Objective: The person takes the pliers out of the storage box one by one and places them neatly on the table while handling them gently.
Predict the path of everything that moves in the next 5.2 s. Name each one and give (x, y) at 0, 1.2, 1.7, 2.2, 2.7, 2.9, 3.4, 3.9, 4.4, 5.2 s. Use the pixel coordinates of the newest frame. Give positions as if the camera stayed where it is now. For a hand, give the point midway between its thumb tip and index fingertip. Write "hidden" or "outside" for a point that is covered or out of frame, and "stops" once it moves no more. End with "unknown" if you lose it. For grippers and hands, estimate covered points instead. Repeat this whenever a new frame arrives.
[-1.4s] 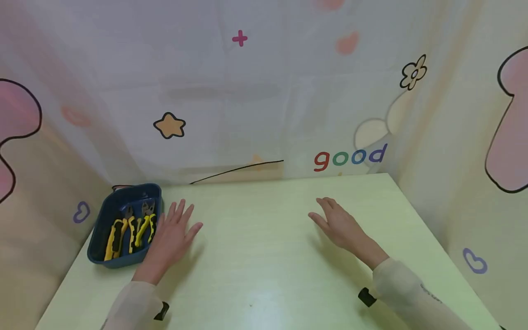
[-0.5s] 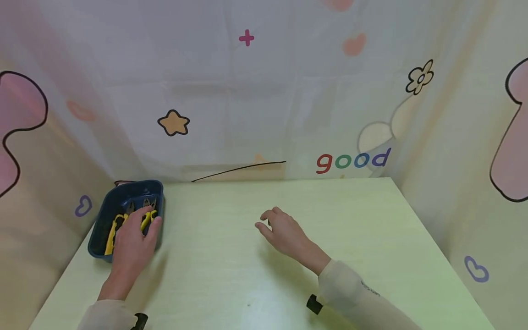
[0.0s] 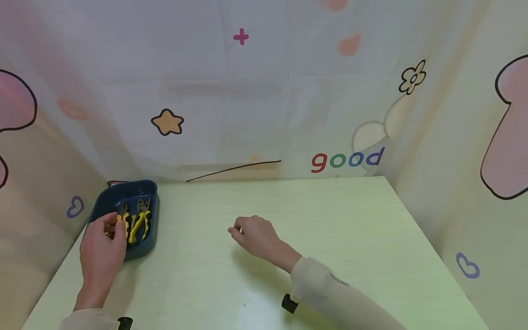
dark blue plastic storage box: (124, 218) (124, 218) (121, 221) (120, 221) (122, 222) (124, 223) (130, 224) (136, 227) (143, 228) (157, 231)
yellow and black needle-nose pliers: (144, 214) (144, 214) (144, 215) (143, 214) (145, 216) (147, 216) (153, 218) (158, 220) (165, 222) (179, 224)
left hand: (132, 215) (94, 236) (100, 238) (98, 242) (102, 245) (104, 246) (111, 248) (119, 251) (124, 252) (139, 254)
right hand: (239, 228) (185, 234) (173, 234) (161, 235) (161, 238) (164, 238) (170, 243) (177, 243) (183, 246) (195, 251)

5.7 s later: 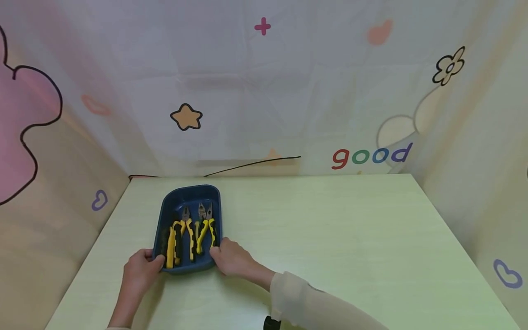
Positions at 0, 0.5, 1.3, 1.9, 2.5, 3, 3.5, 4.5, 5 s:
dark blue plastic storage box: (189, 228) (198, 230) (213, 230) (225, 230) (236, 231) (243, 231) (249, 231) (257, 231) (262, 231)
yellow and black needle-nose pliers: (209, 223) (217, 223) (232, 224) (244, 225) (254, 226) (260, 226) (266, 226) (273, 226) (278, 226)
left hand: (169, 249) (178, 250) (192, 250) (204, 250) (214, 250) (221, 249) (226, 249) (235, 250) (240, 249)
right hand: (223, 250) (232, 251) (247, 252) (258, 253) (268, 255) (274, 255) (280, 255) (288, 255) (293, 255)

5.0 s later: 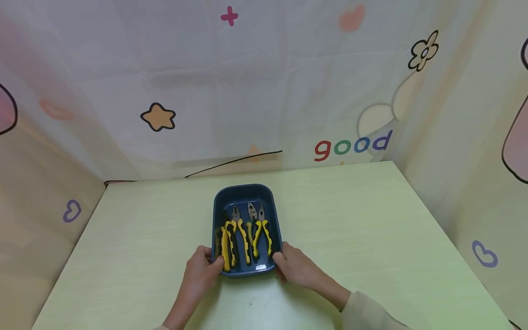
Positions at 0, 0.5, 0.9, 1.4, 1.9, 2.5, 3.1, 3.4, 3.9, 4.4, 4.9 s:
dark blue plastic storage box: (247, 230) (252, 229) (255, 229) (260, 231) (263, 232) stops
yellow and black needle-nose pliers: (262, 224) (266, 223) (269, 222) (275, 224) (279, 226) (285, 229) stops
left hand: (225, 250) (229, 250) (231, 250) (236, 251) (240, 252) (243, 254) (242, 251) stops
right hand: (278, 251) (282, 252) (285, 252) (290, 254) (294, 256) (297, 258) (297, 256) (299, 244) (300, 229) (296, 215) (281, 219)

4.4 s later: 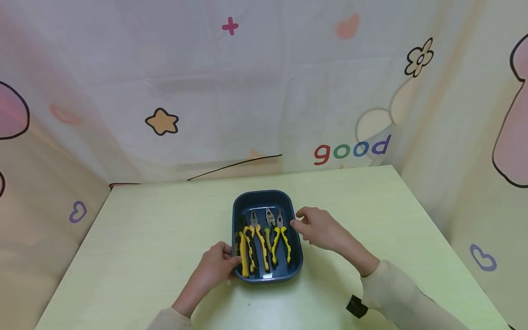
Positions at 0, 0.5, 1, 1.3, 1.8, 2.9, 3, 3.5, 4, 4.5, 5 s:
yellow and black needle-nose pliers: (280, 229) (280, 229) (280, 229) (280, 229) (275, 221) hidden hidden hidden hidden (260, 219) (255, 207)
right hand: (295, 217) (280, 222) (274, 237) (275, 244) (273, 248) (270, 236) (270, 234) (268, 227) (271, 226) (270, 219) (271, 209)

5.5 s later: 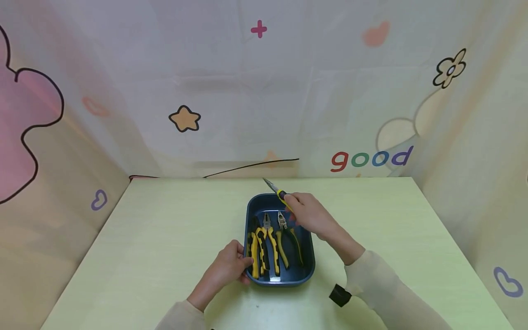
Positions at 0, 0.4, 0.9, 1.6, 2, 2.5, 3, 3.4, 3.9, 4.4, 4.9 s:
yellow and black needle-nose pliers: (282, 195) (290, 182) (300, 173) (322, 161) (336, 158) (354, 156) (368, 161) (374, 168) (379, 175) (382, 183) (385, 188)
right hand: (286, 201) (293, 188) (304, 179) (324, 166) (337, 163) (353, 161) (366, 170) (371, 175) (375, 181) (378, 190) (381, 196)

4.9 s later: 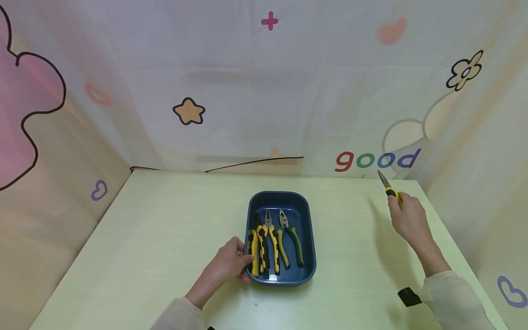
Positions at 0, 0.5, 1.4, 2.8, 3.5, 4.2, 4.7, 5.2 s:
yellow and black needle-nose pliers: (390, 191) (394, 195) (404, 207) (409, 213) stops
right hand: (386, 198) (388, 202) (399, 212) (405, 218) (406, 219) stops

